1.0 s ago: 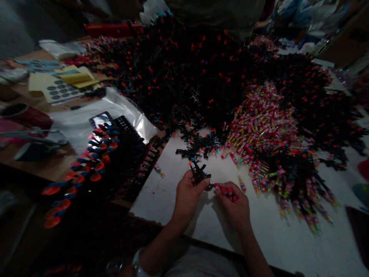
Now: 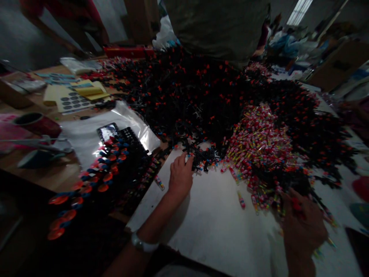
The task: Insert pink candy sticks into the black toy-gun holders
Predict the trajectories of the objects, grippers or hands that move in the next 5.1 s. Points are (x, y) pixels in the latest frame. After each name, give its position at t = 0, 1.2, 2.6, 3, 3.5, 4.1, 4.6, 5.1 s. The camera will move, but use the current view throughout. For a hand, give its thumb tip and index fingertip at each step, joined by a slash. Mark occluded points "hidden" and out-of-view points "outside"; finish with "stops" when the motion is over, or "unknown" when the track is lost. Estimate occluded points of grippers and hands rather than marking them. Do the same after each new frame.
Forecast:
black toy gun: hidden hidden hidden hidden (201, 184) (206, 184) (204, 184) (210, 186)
bunch of pink candy sticks: (297, 206) (224, 205) (224, 207) (275, 205) (223, 191) (229, 204) (221, 199) (221, 204)
left hand: (194, 171)/(197, 159) (212, 192)/(208, 191) (213, 196)/(209, 192) (205, 174)/(204, 171) (207, 194)/(204, 191) (218, 192)/(213, 189) (215, 193)/(209, 189) (219, 195)/(215, 190)
right hand: (281, 193)/(289, 189) (217, 205)/(214, 199) (215, 207)/(216, 209) (262, 196)/(264, 191) (216, 190)/(218, 183) (225, 201)/(221, 196) (222, 204)/(216, 198) (221, 207)/(216, 201)

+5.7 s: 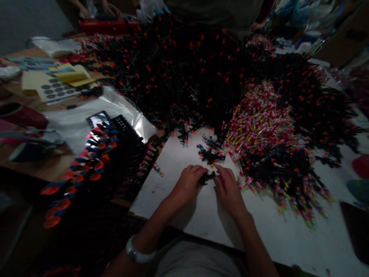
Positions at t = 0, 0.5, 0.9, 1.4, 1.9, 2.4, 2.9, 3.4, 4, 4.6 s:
black toy gun: (206, 178) (195, 176) (195, 173) (197, 172) (196, 173) (214, 169) hidden hidden hidden hidden
black toy gun: (210, 157) (210, 157) (210, 157) (210, 157) (210, 157) (210, 157) (208, 159) (195, 167) (201, 171) (202, 176)
pink candy stick: hidden (216, 187) (215, 182) (215, 182) (214, 182) (233, 180) hidden hidden hidden hidden
pink candy stick: hidden hidden hidden hidden hidden hidden hidden (226, 178) (220, 183) (220, 189)
left hand: (199, 183)/(210, 172) (207, 177)/(207, 176) (207, 176)/(207, 177) (209, 177)/(209, 177) (207, 177)/(207, 176) (215, 176)/(212, 170) (212, 169)/(213, 171) (201, 170)/(201, 170) (211, 176)/(207, 173) (211, 179)/(206, 176)
right hand: (218, 180)/(212, 169) (214, 187)/(210, 180) (217, 186)/(214, 178) (217, 185)/(213, 184) (215, 185)/(212, 183) (238, 183)/(234, 178) (218, 166)/(214, 162) (224, 182)/(225, 173) (223, 186)/(219, 180) (213, 190)/(217, 184)

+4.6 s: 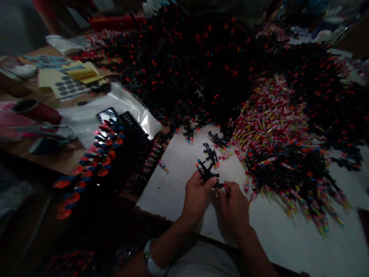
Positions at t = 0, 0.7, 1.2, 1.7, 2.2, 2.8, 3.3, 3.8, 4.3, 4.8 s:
black toy gun: (210, 155) (210, 154) (202, 164) (214, 177) (204, 169) (203, 169) (210, 169) hidden hidden hidden
black toy gun: (218, 141) (218, 141) (218, 141) (218, 141) (218, 141) (218, 141) (218, 141) (218, 141) (215, 150) (198, 156)
pink candy stick: hidden hidden (227, 164) (221, 166) (222, 180) (219, 182) (227, 187) hidden hidden hidden
left hand: (217, 178)/(212, 174) (202, 164)/(211, 154) (205, 172)/(201, 162) (218, 184)/(215, 183) (214, 171)/(210, 169) (211, 171)/(207, 170) (219, 172)/(215, 171) (190, 174)/(181, 161) (208, 162)/(203, 152) (204, 160)/(202, 158)
right hand: (218, 190)/(222, 183) (266, 170)/(271, 161) (226, 167)/(225, 164) (223, 172)/(224, 168) (223, 185)/(220, 178) (220, 185)/(216, 184) (219, 186)/(226, 175) (232, 154)/(232, 142) (219, 163)/(215, 158) (224, 159)/(227, 156)

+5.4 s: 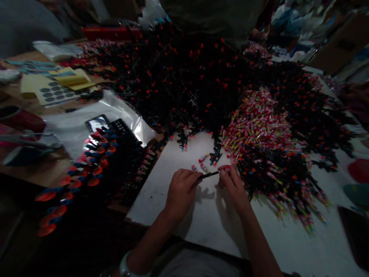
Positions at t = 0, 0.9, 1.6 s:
black toy gun: (208, 175) (197, 175) (200, 174)
pink candy stick: (225, 168) (215, 185) (213, 189)
left hand: (200, 180)/(204, 176) (204, 180)/(205, 181) (206, 180)/(206, 185)
right hand: (221, 172)/(219, 172) (214, 189)/(209, 182) (207, 189)/(211, 191)

